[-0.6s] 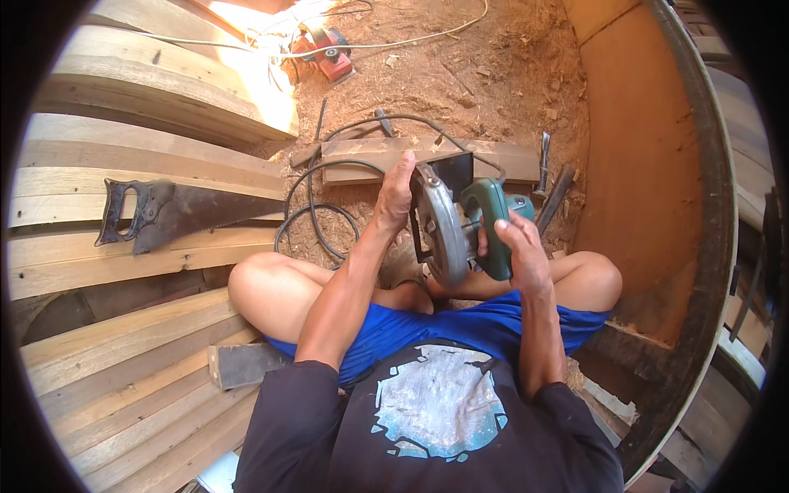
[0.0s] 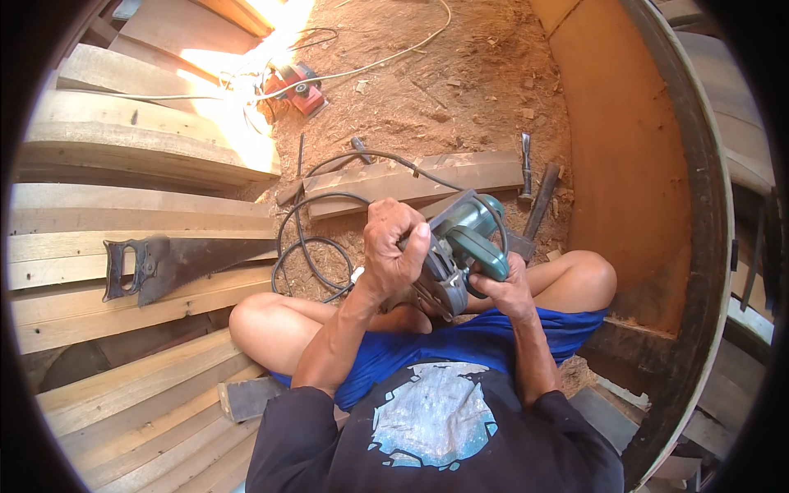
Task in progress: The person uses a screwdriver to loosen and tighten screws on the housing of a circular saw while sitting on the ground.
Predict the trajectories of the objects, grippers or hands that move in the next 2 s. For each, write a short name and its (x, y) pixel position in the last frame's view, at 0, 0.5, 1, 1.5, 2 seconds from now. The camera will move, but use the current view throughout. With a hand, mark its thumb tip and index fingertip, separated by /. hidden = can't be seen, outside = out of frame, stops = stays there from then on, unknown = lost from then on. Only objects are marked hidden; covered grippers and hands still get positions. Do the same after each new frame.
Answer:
left hand: (422, 222)/(415, 234) (425, 233)/(417, 243) (421, 234)/(412, 245) (413, 227)/(405, 239) (397, 212)/(395, 231)

